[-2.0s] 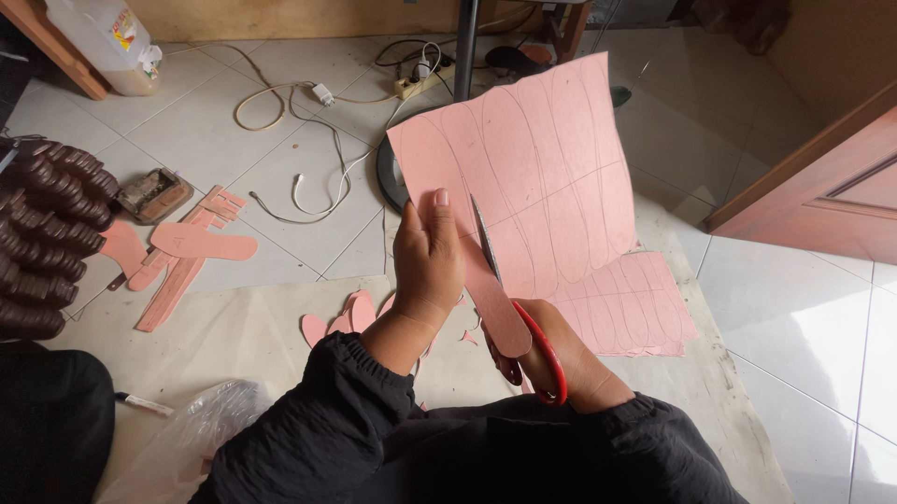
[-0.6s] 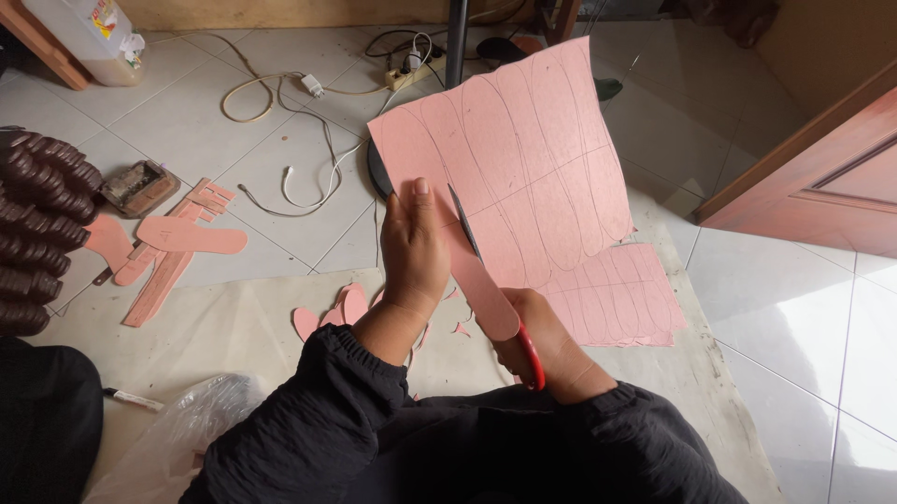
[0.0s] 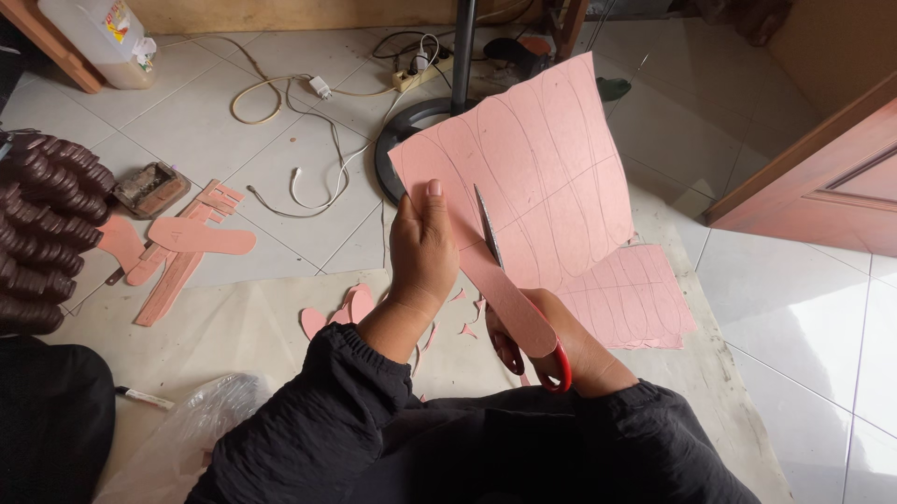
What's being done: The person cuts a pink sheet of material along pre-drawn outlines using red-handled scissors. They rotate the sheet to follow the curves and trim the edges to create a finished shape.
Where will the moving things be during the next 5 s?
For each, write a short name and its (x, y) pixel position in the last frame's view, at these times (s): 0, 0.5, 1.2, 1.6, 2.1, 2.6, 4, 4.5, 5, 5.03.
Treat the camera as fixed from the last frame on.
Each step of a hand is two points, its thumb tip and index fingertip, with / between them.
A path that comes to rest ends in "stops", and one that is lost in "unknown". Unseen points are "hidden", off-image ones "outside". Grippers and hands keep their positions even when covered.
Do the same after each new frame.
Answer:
pink sheet with drawn outlines: (523, 182) (529, 176) (526, 179) (527, 178) (548, 193) (570, 176) (562, 168) (569, 204) (575, 196) (575, 196)
left hand: (436, 185)/(448, 203) (435, 189)/(448, 201) (430, 187)/(445, 208) (428, 189)/(444, 208) (458, 196)/(465, 218) (459, 195)/(473, 212) (446, 192)/(463, 202) (455, 188)/(448, 208) (463, 192)/(466, 204) (462, 192)/(465, 204)
right hand: (487, 316)/(505, 339) (493, 313)/(499, 336) (497, 318)/(487, 321) (496, 318)/(494, 333) (489, 309)/(501, 344) (500, 306)/(517, 332) (499, 300)/(505, 318) (492, 309)/(495, 339) (498, 313)/(508, 325) (498, 314)/(508, 325)

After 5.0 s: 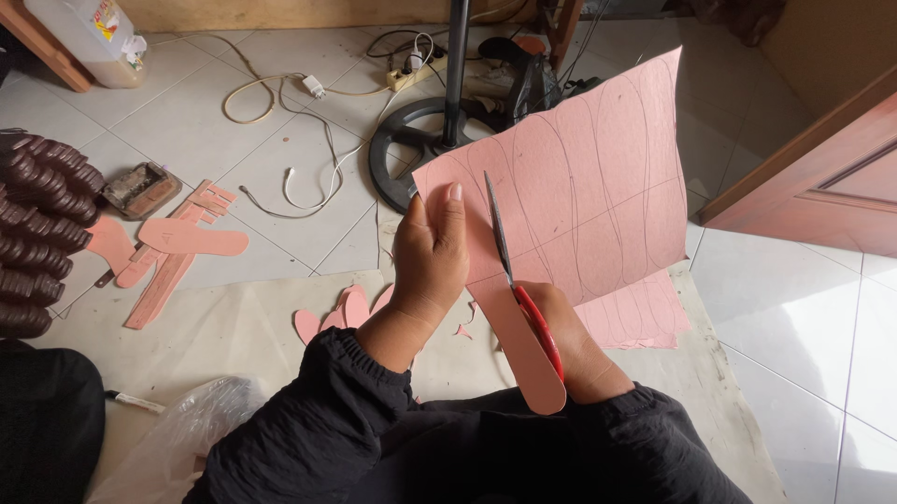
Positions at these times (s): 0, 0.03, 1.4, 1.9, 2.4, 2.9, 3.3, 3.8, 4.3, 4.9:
pink sheet with drawn outlines: (569, 196) (569, 196) (582, 207) (586, 203) (592, 203) (589, 232) (592, 229) (595, 229) (588, 249) (598, 248)
red-handled scissors: (512, 283) (512, 283) (520, 278) (519, 277) (519, 278) (529, 281) stops
left hand: (457, 193)/(460, 204) (456, 192)/(459, 204) (476, 202)/(476, 216) (471, 201)/(469, 220) (469, 200)/(466, 213) (491, 210)/(490, 221) (486, 210)/(488, 222) (483, 209)/(485, 222) (500, 221)/(492, 242) (497, 218)/(498, 230)
right hand: (493, 314)/(503, 326) (493, 314)/(503, 326) (499, 304)/(506, 313) (500, 305)/(509, 314) (508, 292)/(512, 313) (516, 288)/(511, 305) (513, 298)/(516, 309) (519, 295)/(518, 316) (524, 301)/(520, 314) (525, 301)/(529, 322)

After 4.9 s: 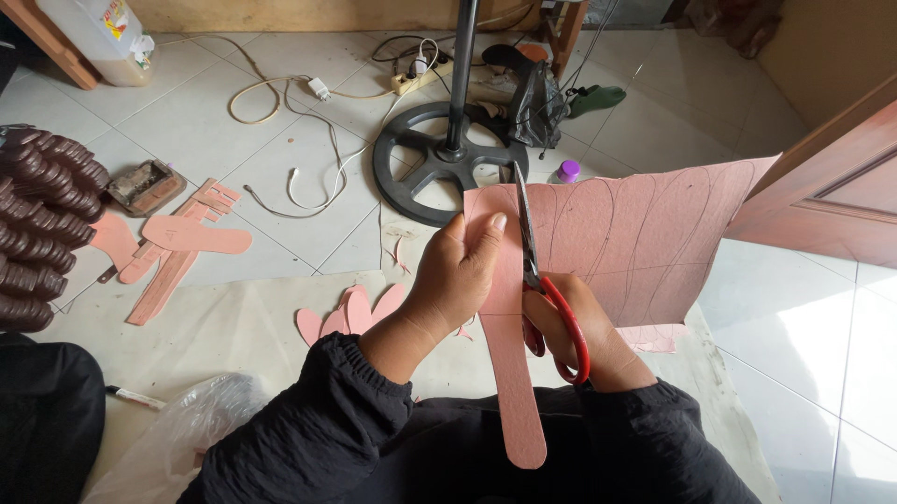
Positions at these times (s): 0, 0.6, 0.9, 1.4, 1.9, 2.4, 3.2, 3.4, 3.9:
pink sheet with drawn outlines: (598, 251) (602, 249) (580, 250) (579, 264) (585, 265) (591, 264) (579, 258) (578, 251) (571, 250)
left hand: (501, 220)/(501, 231) (498, 220)/(499, 237) (493, 216)/(500, 228) (505, 231)/(504, 246) (507, 226)/(518, 227) (505, 228)/(516, 229) (513, 239)/(517, 251) (514, 239)/(519, 247) (513, 240)/(507, 256)

